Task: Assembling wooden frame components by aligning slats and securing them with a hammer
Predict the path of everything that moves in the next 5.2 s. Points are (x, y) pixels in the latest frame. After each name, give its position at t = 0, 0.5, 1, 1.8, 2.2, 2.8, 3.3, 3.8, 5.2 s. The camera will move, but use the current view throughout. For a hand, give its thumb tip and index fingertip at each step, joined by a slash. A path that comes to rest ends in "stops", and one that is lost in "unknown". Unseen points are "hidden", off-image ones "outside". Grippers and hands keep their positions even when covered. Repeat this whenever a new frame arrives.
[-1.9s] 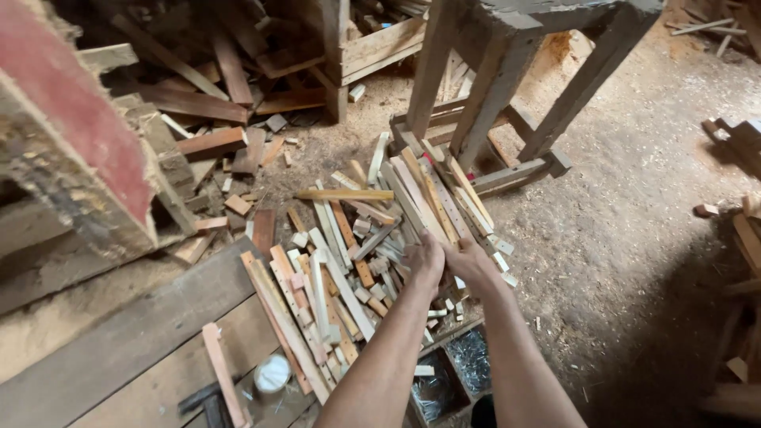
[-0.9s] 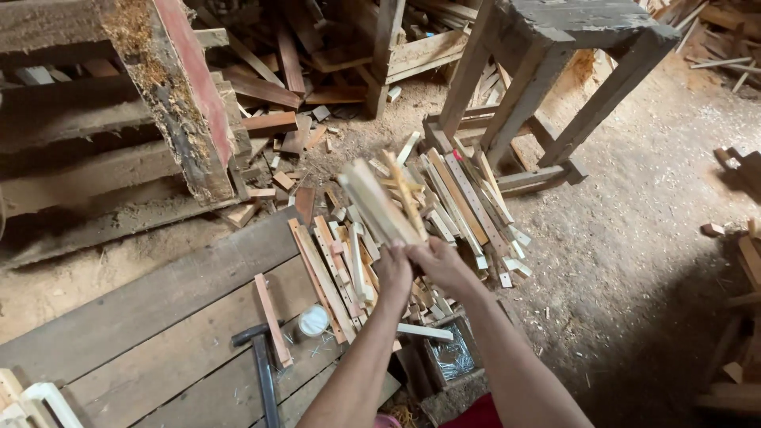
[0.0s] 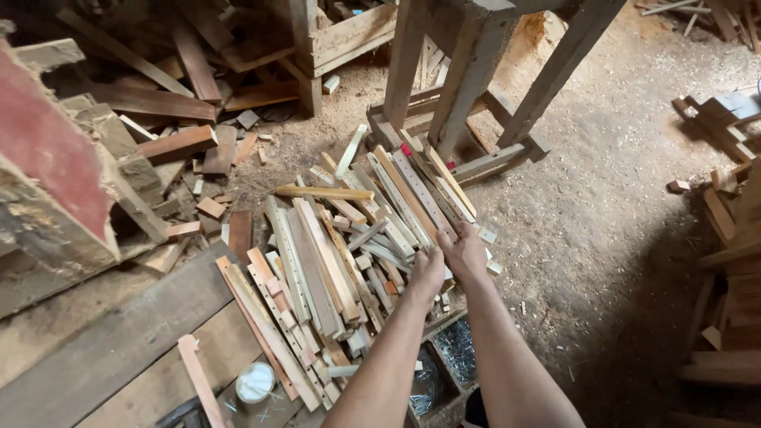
bundle of brown and pale slats: (414, 197) (412, 202) (388, 179) (343, 219) (347, 233) stops
long drilled wooden slat: (272, 336) (272, 336) (272, 336) (272, 336) (229, 315) outside outside outside outside
short pinkish slat with end blocks: (201, 383) (201, 383) (201, 383) (201, 383) (201, 383) (201, 383) (201, 383) (203, 375) outside
left hand: (437, 249)/(430, 254) (433, 236)/(435, 256) (415, 252)/(417, 269) (303, 308)/(320, 315) (244, 317)/(257, 322) outside outside/(141, 417) outside (146, 417)/(151, 413)
right hand: (436, 234)/(454, 229) (427, 248)/(437, 250) (389, 246)/(402, 252) (344, 289)/(374, 285) (264, 410)/(292, 389) (254, 405)/(271, 396) (234, 415)/(272, 427) (227, 401)/(256, 398) outside

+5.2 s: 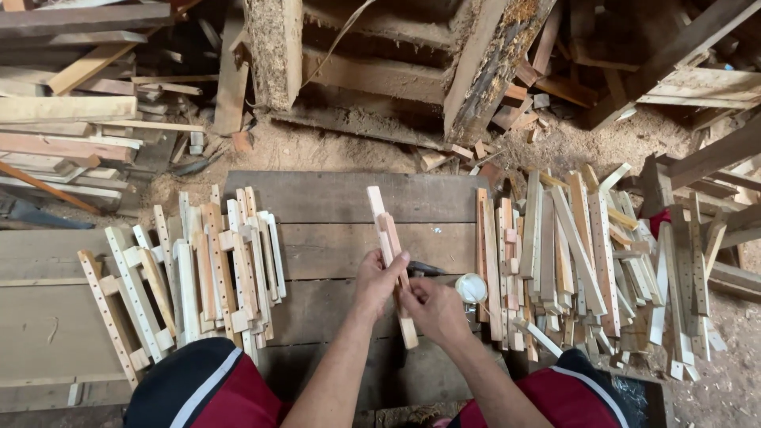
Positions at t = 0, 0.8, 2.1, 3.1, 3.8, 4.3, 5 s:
long drilled wooden slat: (392, 267) (382, 236) (386, 241) (388, 241) (400, 243) (392, 246) (393, 251)
short pinkish slat with end blocks: (395, 251) (390, 230) (396, 231) (396, 233) (407, 239) (402, 235) (399, 242)
left hand: (408, 255)/(393, 254) (393, 217)/(378, 227) (402, 221)/(384, 232) (402, 220)/(382, 230) (410, 226)/(395, 231) (407, 226)/(389, 234) (405, 230)/(390, 234)
right hand: (400, 297)/(404, 289) (421, 282)/(415, 278) (424, 285)/(422, 278) (447, 277)/(435, 266) (436, 283)/(430, 285) (428, 288)/(432, 276) (424, 289)/(432, 264)

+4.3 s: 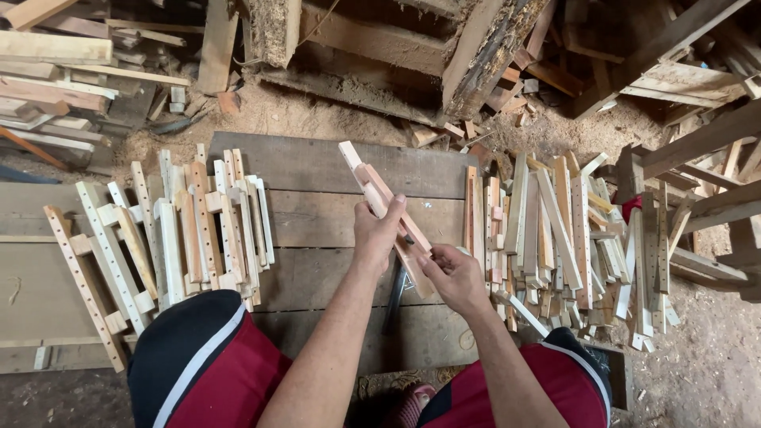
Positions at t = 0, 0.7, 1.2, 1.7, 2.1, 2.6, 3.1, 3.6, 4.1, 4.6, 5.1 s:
long drilled wooden slat: (386, 219) (388, 224) (394, 220) (387, 217) (382, 210) (383, 213) (386, 212) (384, 211) (386, 208) (396, 209) (386, 236)
short pinkish slat with end blocks: (397, 208) (394, 214) (402, 208) (399, 209) (394, 203) (395, 204) (401, 205) (400, 204) (400, 203) (404, 207) (398, 225)
left hand: (405, 197)/(384, 206) (402, 202)/(385, 206) (418, 204)/(386, 205) (414, 201)/(384, 203) (403, 192)/(374, 198) (407, 194)/(377, 198) (412, 196)/(380, 199) (411, 197)/(380, 198) (411, 194)/(380, 193) (417, 203)/(395, 193) (364, 194)/(369, 179)
right hand: (422, 260)/(426, 249) (418, 261)/(426, 237) (429, 252)/(430, 245) (413, 265)/(423, 239) (423, 261)/(426, 247) (439, 255)/(436, 245) (432, 262)/(433, 248) (424, 264)/(429, 248) (426, 262)/(427, 250) (423, 254)/(420, 244) (427, 271)/(404, 271)

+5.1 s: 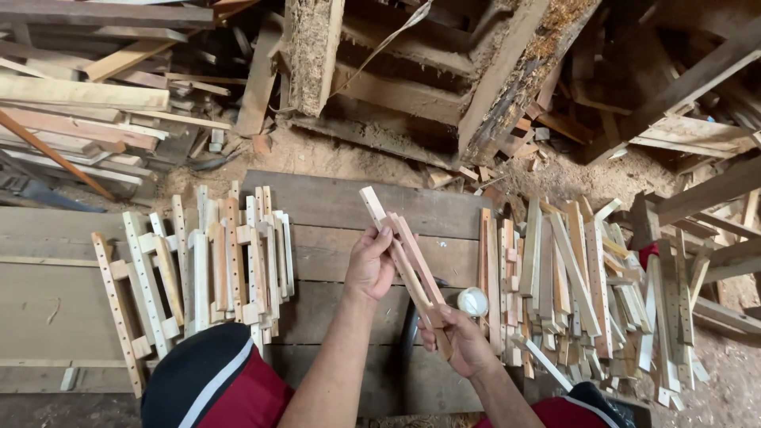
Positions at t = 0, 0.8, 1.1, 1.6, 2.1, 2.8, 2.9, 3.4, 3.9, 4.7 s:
long drilled wooden slat: (407, 272) (398, 259) (389, 253) (382, 257) (376, 295) (379, 283) (380, 284) (367, 279) (365, 282) (361, 281)
short pinkish slat with end blocks: (419, 262) (404, 265) (396, 261) (388, 263) (391, 287) (373, 280) (373, 278) (371, 272) hidden hidden
small steel nail: hidden hidden hidden hidden hidden (394, 284) (394, 282) (387, 268) (386, 262) hidden
left hand: (387, 232)/(392, 218) (402, 244)/(405, 246) (389, 236)/(390, 236) (388, 240)/(387, 242) (357, 263)/(368, 272) (386, 289)/(375, 281) (388, 287)/(374, 281) (381, 283)/(373, 281) (384, 262)/(387, 245) (420, 282)/(421, 271)
right hand: (446, 307)/(423, 307) (420, 317)/(419, 297) (418, 311)/(427, 294) (401, 329)/(422, 287) (395, 299)/(376, 297) (401, 284)/(403, 284) (398, 279)/(405, 277) (387, 271)/(392, 269) (387, 265)/(392, 263) (431, 318)/(430, 315)

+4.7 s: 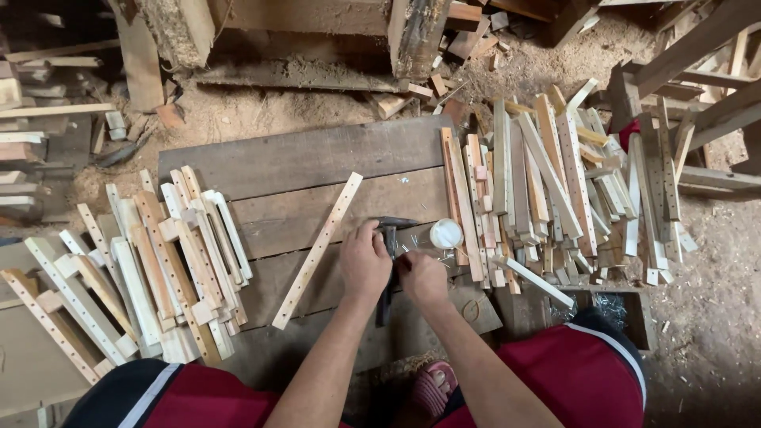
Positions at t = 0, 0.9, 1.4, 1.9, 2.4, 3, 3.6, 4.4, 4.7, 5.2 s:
long drilled wooden slat: (317, 251) (317, 251) (317, 250) (315, 252) (319, 253) (322, 253) (323, 253) (323, 253) (321, 255) (328, 230)
dark-handled hammer: (386, 266) (386, 266) (386, 264) (392, 253) (363, 236) (366, 237) (363, 231) (362, 234) (367, 229) (391, 232)
small steel nail: (404, 250) (365, 238) (333, 217) (331, 218) (337, 216) hidden hidden hidden hidden hidden
left hand: (380, 238)/(379, 225) (353, 236)/(358, 235) (332, 218)/(336, 212) (331, 221)/(335, 212) (337, 219)/(341, 215) (335, 221)/(336, 214) (335, 224)/(331, 214) (337, 225)/(332, 213) (333, 226)/(329, 216) (314, 218)/(310, 219)
right hand: (405, 267)/(405, 264) (370, 243)/(379, 231) (377, 266)/(398, 261) (390, 255)/(387, 260) (373, 252)/(372, 265) (376, 255)/(375, 269) (377, 249)/(375, 268) (367, 250)/(383, 267) (374, 238)/(377, 260) (375, 245)/(380, 242)

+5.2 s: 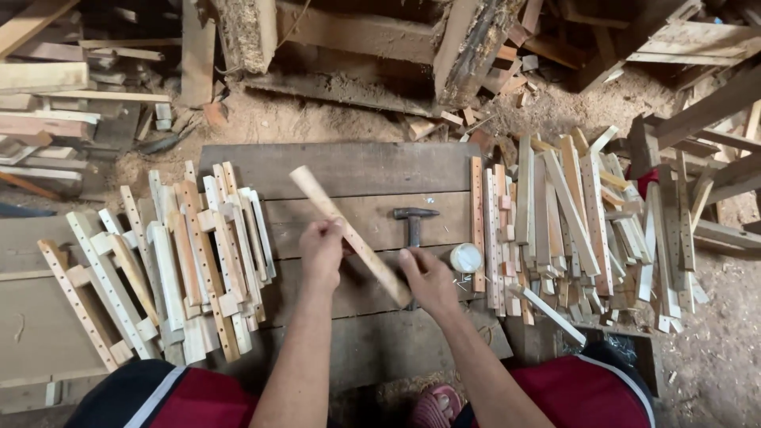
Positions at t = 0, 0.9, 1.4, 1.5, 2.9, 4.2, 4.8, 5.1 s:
long drilled wooden slat: (352, 237) (336, 253) (334, 262) stops
dark-handled hammer: (413, 241) (413, 241) (413, 241) (413, 241) (413, 241) (415, 249) (399, 252) (401, 261)
small steel nail: hidden hidden hidden hidden (426, 268) (360, 234) (363, 237) (368, 235)
left hand: (340, 223)/(336, 224) (368, 238)/(362, 224) (366, 244)/(360, 234) (365, 246)/(360, 237) (368, 247)/(362, 237) (361, 237)/(364, 235) (365, 235)/(366, 234) (368, 238)/(368, 233)
right hand: (398, 255)/(401, 253) (398, 272)/(388, 247) (396, 277)/(392, 272) (396, 277)/(393, 273) (435, 270)/(433, 265) (401, 268)/(424, 271) (402, 271)/(400, 279) (402, 278)/(403, 291)

